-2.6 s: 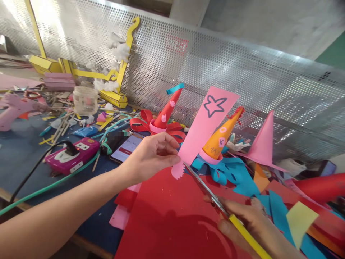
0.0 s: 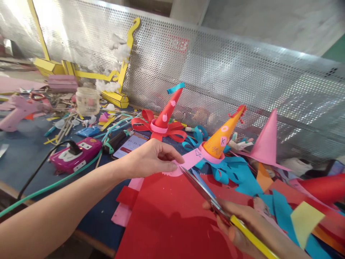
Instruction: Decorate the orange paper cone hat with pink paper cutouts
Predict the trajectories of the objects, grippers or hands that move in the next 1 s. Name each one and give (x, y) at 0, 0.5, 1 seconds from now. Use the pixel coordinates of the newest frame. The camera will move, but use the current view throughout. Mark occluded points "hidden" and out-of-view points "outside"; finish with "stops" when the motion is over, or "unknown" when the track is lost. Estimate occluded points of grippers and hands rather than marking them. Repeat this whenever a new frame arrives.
pink paper strip with drawn star: (189, 160) (190, 150) (196, 158)

